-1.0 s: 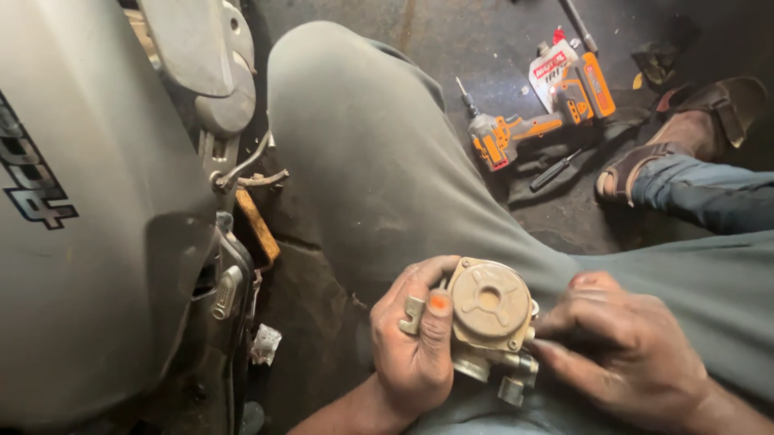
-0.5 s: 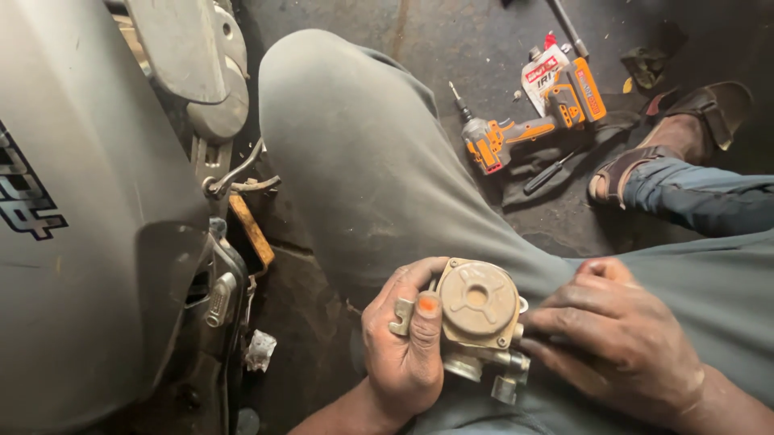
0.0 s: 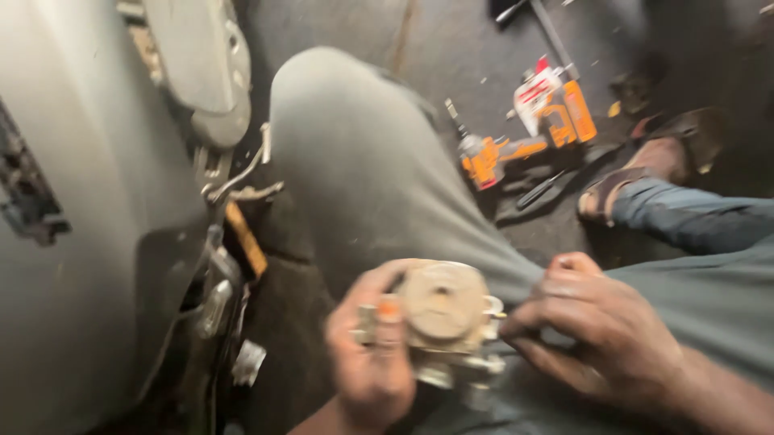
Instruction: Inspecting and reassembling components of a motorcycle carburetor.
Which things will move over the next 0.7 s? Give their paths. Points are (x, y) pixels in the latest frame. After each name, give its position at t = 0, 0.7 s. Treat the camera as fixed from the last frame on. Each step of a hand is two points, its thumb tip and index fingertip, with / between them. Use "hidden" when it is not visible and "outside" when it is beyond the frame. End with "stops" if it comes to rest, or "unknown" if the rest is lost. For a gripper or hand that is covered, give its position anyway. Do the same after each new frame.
carburetor with round tan cap: (440, 324) (349, 239)
orange cordless impact driver: (525, 145) (524, 100)
left hand: (390, 303)/(410, 269) (280, 217)/(341, 218)
right hand: (519, 343)/(515, 323) (510, 127)/(498, 106)

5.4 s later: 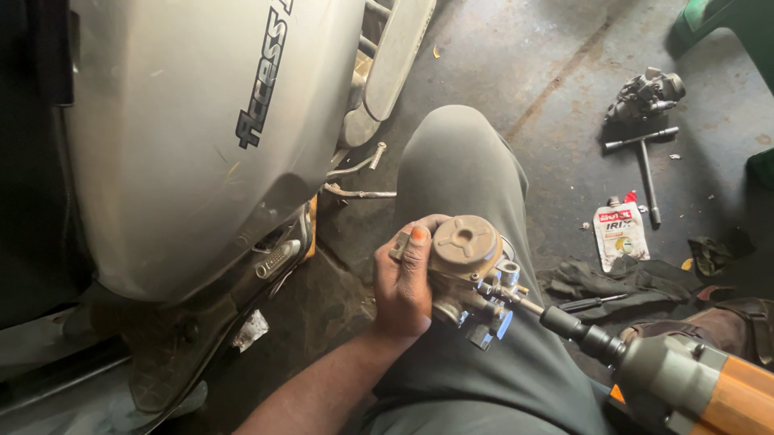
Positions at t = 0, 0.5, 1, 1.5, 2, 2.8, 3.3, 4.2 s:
carburetor with round tan cap: (469, 271) (466, 273) (448, 248) (430, 226) (441, 271) (450, 294) (456, 294) (446, 295)
orange cordless impact driver: hidden hidden (681, 365) (537, 328) (504, 343) stops
small metal screw: (486, 289) (486, 289) hidden hidden hidden (509, 330) (524, 335) (532, 327)
left hand: (419, 231)/(453, 225) (417, 232)/(451, 226) (392, 204)/(433, 201) (371, 191)/(407, 184) (387, 240)/(427, 228) (407, 269)/(432, 241) (413, 273)/(436, 242) (400, 266)/(430, 245)

